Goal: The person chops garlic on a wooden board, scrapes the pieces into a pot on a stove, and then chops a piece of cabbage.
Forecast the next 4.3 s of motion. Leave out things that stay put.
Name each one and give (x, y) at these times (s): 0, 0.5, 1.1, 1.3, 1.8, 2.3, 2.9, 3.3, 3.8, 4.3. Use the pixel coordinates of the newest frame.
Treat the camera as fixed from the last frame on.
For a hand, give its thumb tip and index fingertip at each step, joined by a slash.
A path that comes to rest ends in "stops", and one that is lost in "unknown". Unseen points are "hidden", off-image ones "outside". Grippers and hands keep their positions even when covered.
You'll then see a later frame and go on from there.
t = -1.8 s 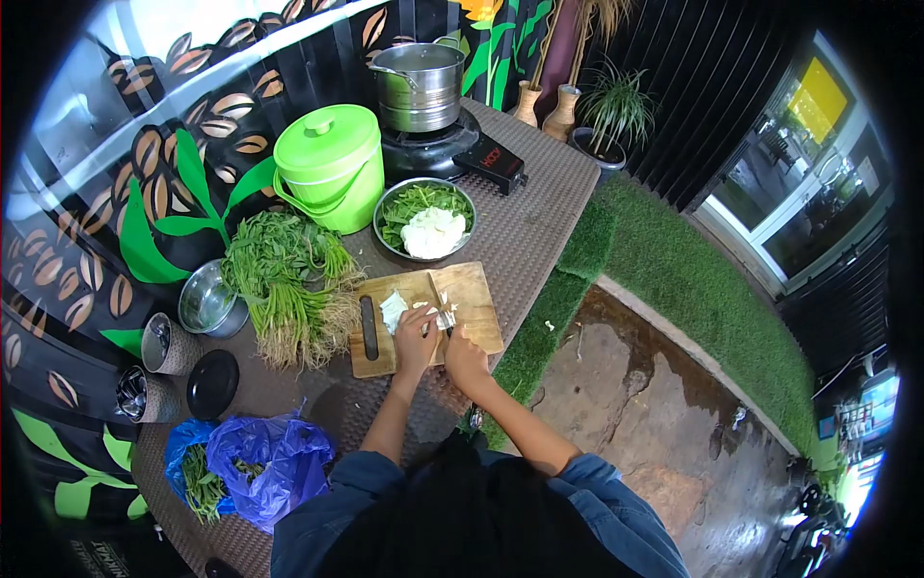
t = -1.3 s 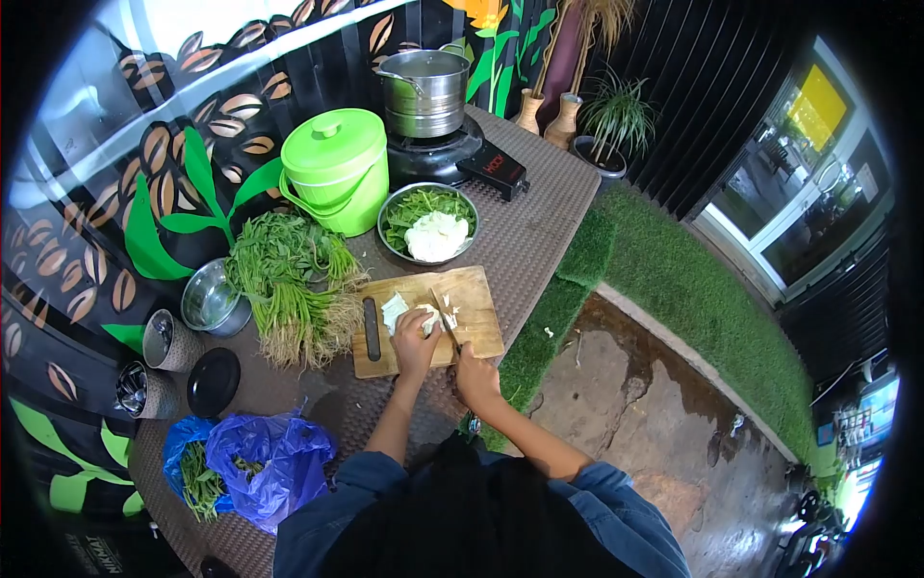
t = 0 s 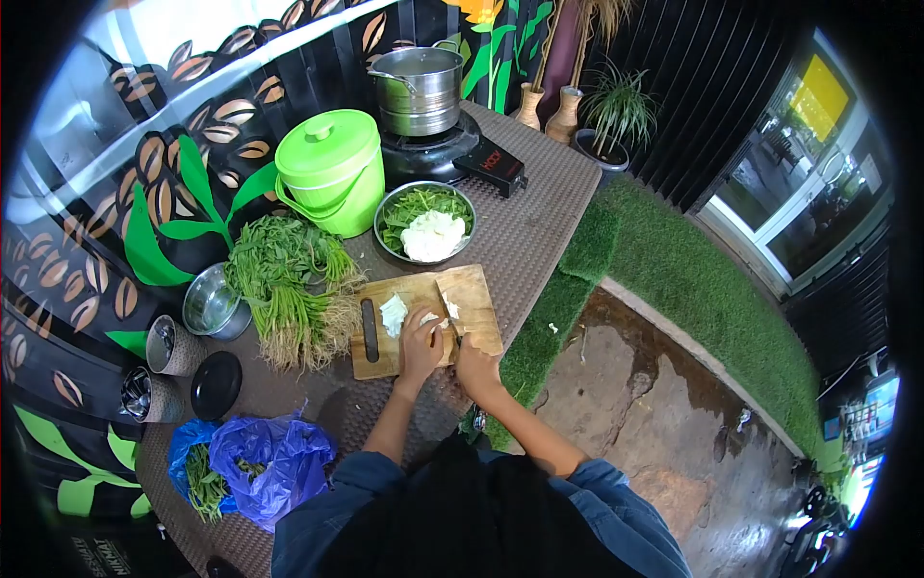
right hand: (460, 349)/(469, 343) (455, 344)/(466, 339) (452, 345)/(464, 338) (453, 341)/(462, 332) (449, 345)/(462, 337) (448, 339)/(460, 333) stops

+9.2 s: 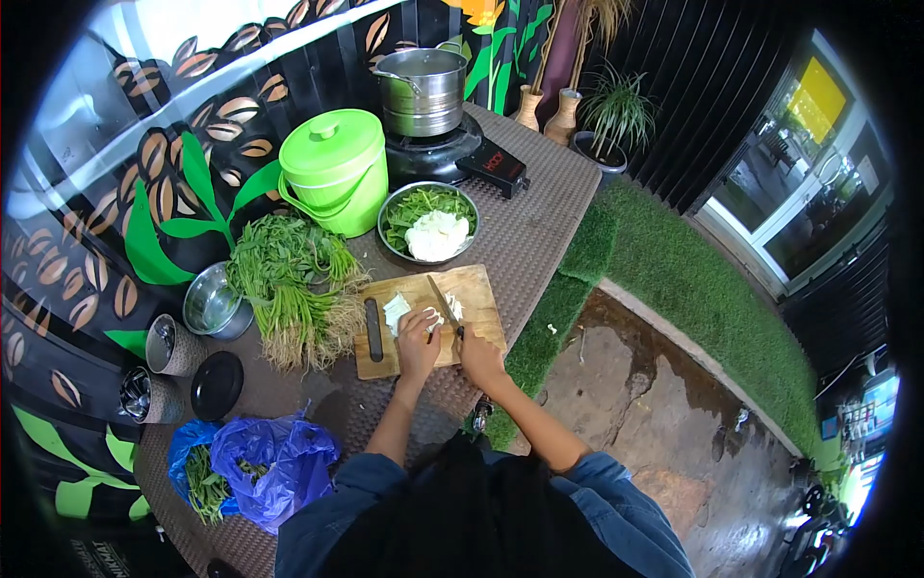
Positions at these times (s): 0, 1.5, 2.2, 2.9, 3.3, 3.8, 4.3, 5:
right hand: (460, 338)/(471, 332) (448, 339)/(461, 334) (448, 342)/(458, 337) (445, 338)/(459, 332) (448, 326)/(461, 319) (449, 341)/(461, 333) (449, 325)/(461, 316) (444, 333)/(456, 329)

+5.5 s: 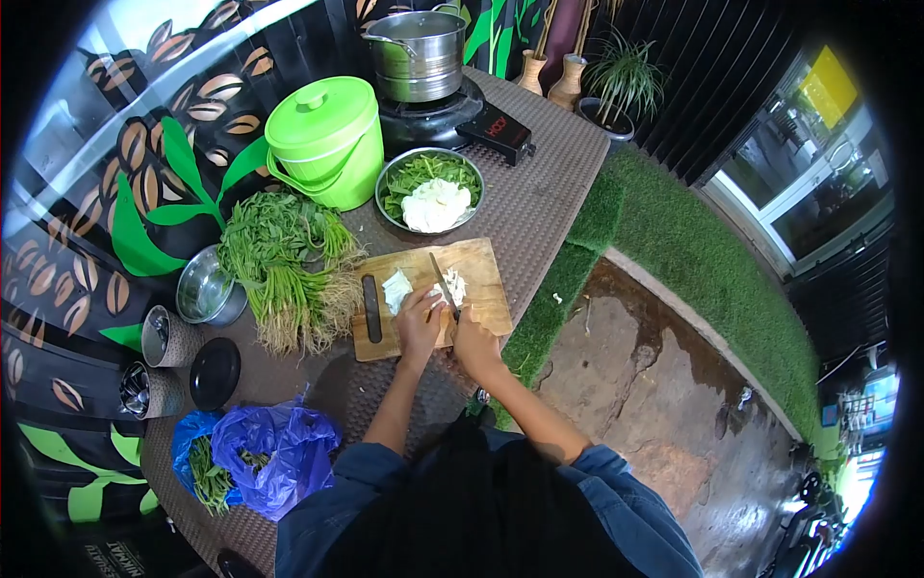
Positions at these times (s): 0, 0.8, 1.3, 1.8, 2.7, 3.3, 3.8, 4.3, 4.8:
right hand: (454, 325)/(467, 315) (453, 322)/(465, 315) (456, 310)/(466, 304) (462, 305)/(477, 295) (459, 306)/(467, 298) (456, 307)/(467, 302) stops

